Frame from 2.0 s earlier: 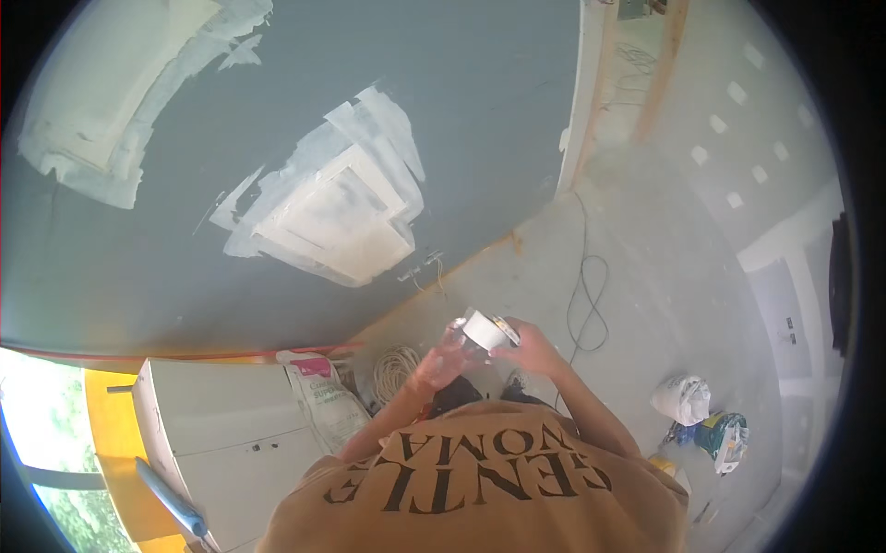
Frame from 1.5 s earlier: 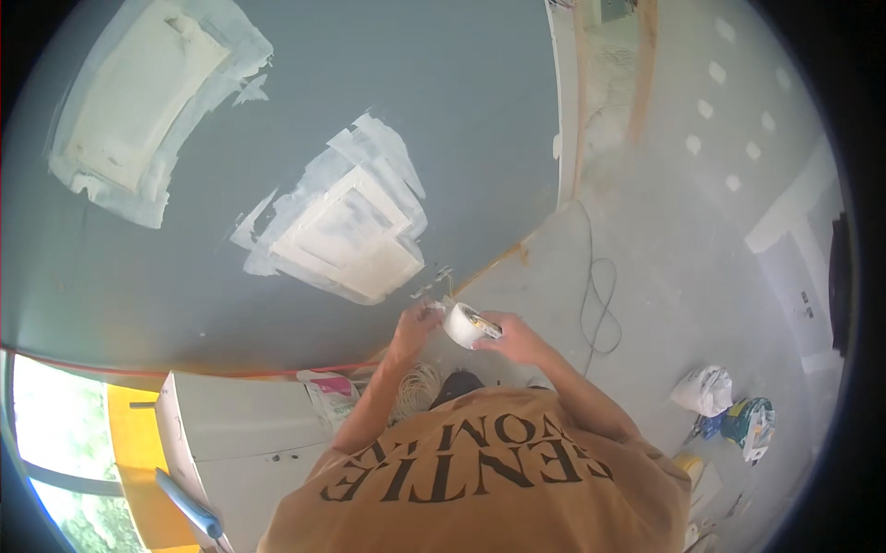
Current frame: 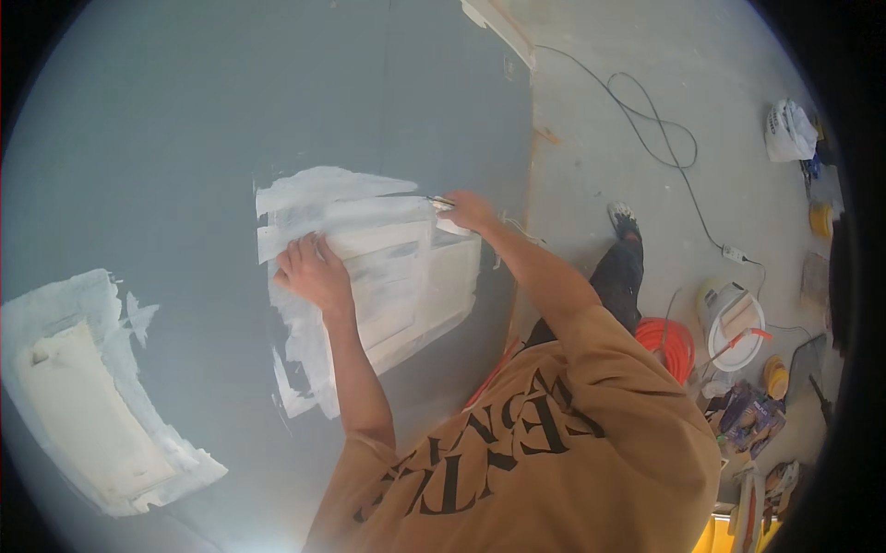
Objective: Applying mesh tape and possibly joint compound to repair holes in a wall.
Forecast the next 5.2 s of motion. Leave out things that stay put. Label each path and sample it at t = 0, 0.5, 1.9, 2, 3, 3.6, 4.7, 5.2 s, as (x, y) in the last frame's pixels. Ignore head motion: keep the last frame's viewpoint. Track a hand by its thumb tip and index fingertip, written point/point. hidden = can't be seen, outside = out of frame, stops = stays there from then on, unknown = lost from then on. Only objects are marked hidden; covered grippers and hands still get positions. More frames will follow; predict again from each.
roll of white mesh tape: (450, 221) (451, 222) (454, 225) (457, 224) (613, 298) (594, 360) (593, 367) (557, 361)
plaster-stained utility knife: (439, 202) (439, 202) (443, 208) (446, 206) (632, 256) (648, 268) (589, 322) (616, 252)
left hand: (320, 233)/(314, 234) (320, 235)/(315, 236) (313, 240)/(309, 238) (314, 240)/(310, 238) (617, 300)/(585, 250) (593, 366)/(566, 307) (599, 374)/(562, 313) (569, 365)/(504, 325)
right hand: (440, 212)/(443, 201) (435, 214)/(441, 198) (442, 212)/(446, 203) (443, 212)/(447, 202) (607, 260)/(607, 260) (659, 278)/(630, 259) (633, 301)/(592, 303) (637, 277)/(620, 259)

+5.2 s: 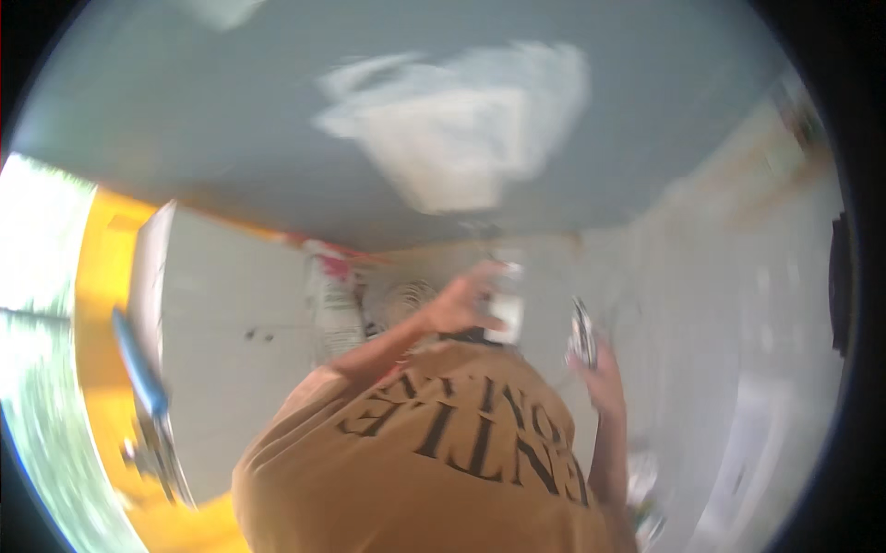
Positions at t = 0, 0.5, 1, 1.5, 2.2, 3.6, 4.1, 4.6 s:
roll of white mesh tape: (504, 317) (138, 314) (137, 320) (137, 320) (137, 320) hidden hidden hidden
plaster-stained utility knife: (583, 333) (532, 295) (536, 293) (501, 305) (450, 262) (530, 188) stops
cut strip of white mesh tape: hidden hidden hidden hidden (416, 265) (517, 129) stops
left hand: (502, 327)/(509, 264) (155, 311)/(128, 260) (106, 280)/(86, 280) (182, 282)/(176, 281) (391, 274)/(415, 234) (533, 88)/(535, 82) (533, 89)/(543, 78) (531, 93)/(542, 80)
right hand: (573, 353)/(577, 337) (532, 318)/(532, 306) (533, 315)/(534, 302) (481, 312)/(481, 298) (430, 282)/(425, 251) (523, 173)/(523, 176) stops

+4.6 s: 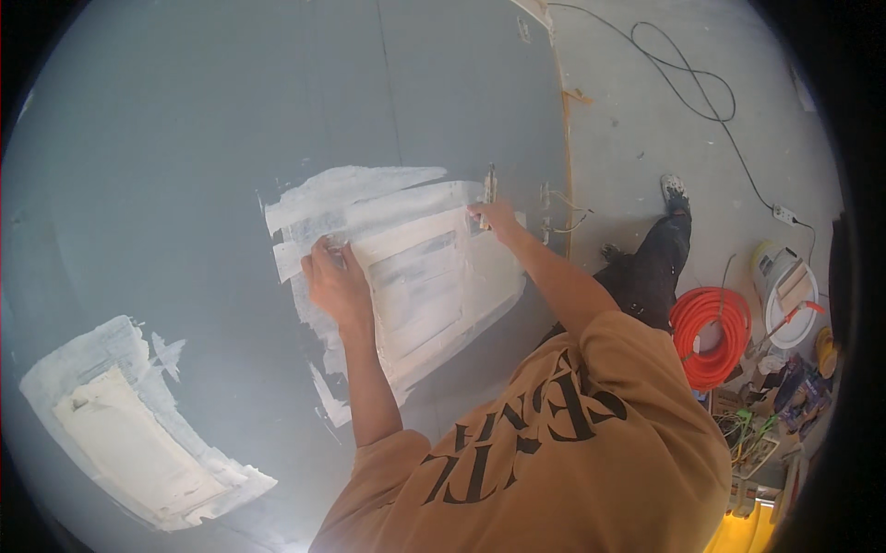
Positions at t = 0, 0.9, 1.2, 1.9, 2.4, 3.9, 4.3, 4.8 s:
left hand: (347, 243)/(326, 236) (338, 247)/(318, 240) (334, 247)/(313, 240) (337, 248)/(315, 239) (338, 250)/(313, 241) (336, 253)/(319, 242) (339, 252)/(328, 241) (465, 251)/(468, 216)

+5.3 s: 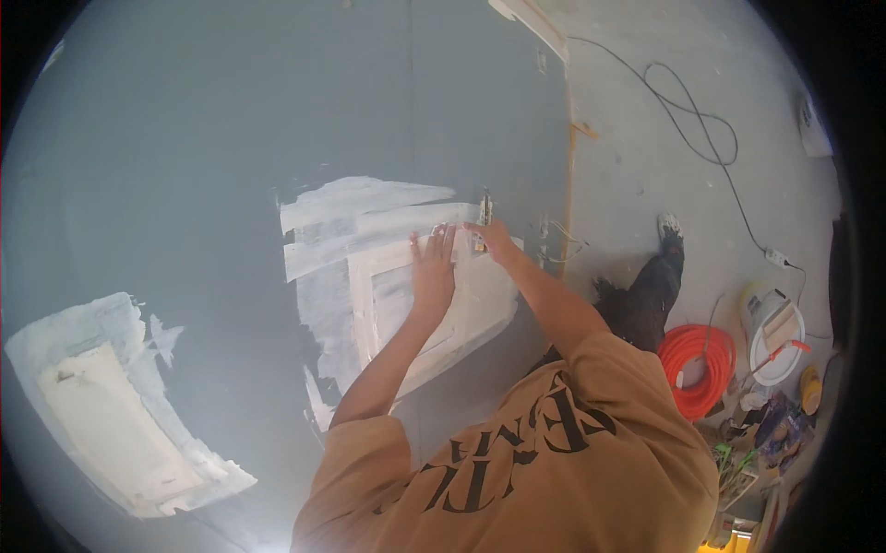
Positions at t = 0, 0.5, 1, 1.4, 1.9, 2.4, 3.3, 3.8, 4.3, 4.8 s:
plaster-stained utility knife: (485, 220) (486, 218) (485, 215) (538, 226) (713, 243) (769, 192) (783, 212) (789, 224) (733, 200) (659, 180)
left hand: (453, 262)/(451, 223) (402, 268)/(373, 232) (370, 283)/(341, 250) (441, 348)/(426, 317) (513, 343)/(505, 329) (553, 331)/(518, 316) (506, 251)/(480, 214) (509, 262)/(488, 227) (570, 405)/(549, 408) (500, 524)/(482, 532)
right hand: (463, 221)/(468, 218) (465, 220)/(476, 220) (465, 219)/(476, 218) (520, 227)/(529, 227) (702, 240)/(704, 248) (763, 194)/(763, 197) (795, 259)/(799, 259) (786, 235)/(788, 235) (744, 187)/(745, 189) (651, 193)/(658, 190)

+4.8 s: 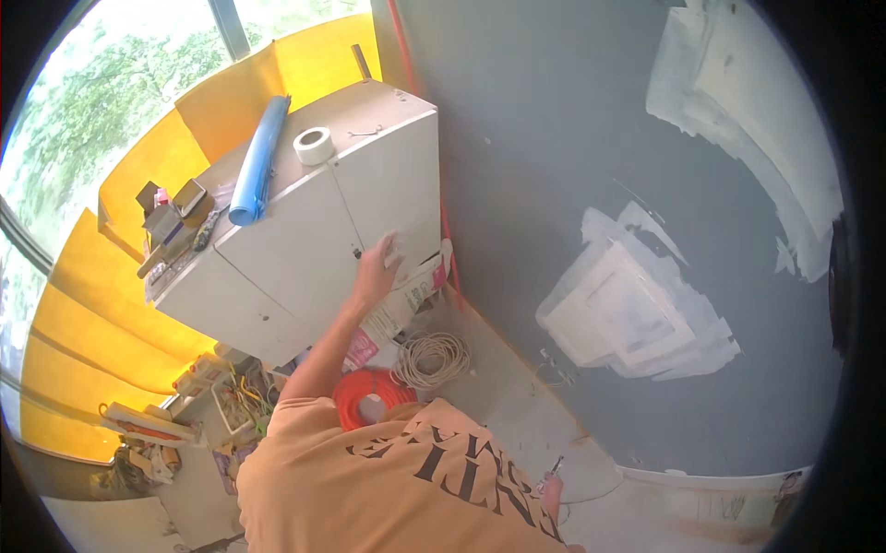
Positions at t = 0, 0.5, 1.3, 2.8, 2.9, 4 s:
plaster-stained utility knife: (552, 476) (537, 398) (415, 466) (433, 520) (431, 519) (431, 482)
left hand: (400, 253)/(394, 229) (489, 348)/(487, 349) (415, 462)/(419, 461) (431, 514)/(435, 520) (430, 514)/(434, 519) (434, 478)/(434, 476)
right hand: (549, 466)/(547, 472) (527, 406)/(533, 400) (634, 359)/(621, 342) (630, 372)/(620, 355) (630, 371)/(619, 355) (589, 403)/(586, 382)

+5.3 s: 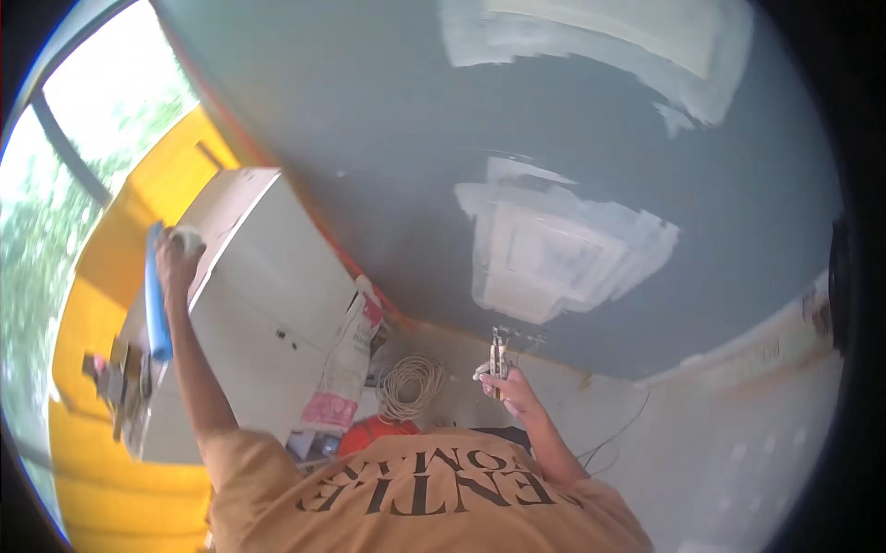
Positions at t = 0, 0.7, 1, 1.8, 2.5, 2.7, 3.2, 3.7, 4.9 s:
roll of white mesh tape: (187, 243) (491, 359) (509, 358) (622, 335) (642, 268) (642, 271) (639, 267) (579, 336) (456, 433)
plaster-stained utility knife: (497, 361) (511, 380) (529, 373) (636, 316) (640, 244) (642, 244) (640, 243) (601, 306) (509, 400)
left hand: (206, 244)/(184, 225) (479, 335)/(483, 331) (504, 313)/(502, 313) (491, 207)/(490, 204) (495, 202)/(489, 198) (496, 202)/(492, 198) (494, 200)/(489, 197) (430, 233)/(420, 222) (461, 438)/(457, 392)
right hand: (487, 372)/(483, 364) (499, 383)/(510, 367) (514, 383)/(524, 364) (629, 323)/(631, 303) (650, 257)/(652, 241) (651, 259)/(653, 242) (647, 252)/(651, 239) (585, 308)/(586, 306) (520, 412)/(509, 392)

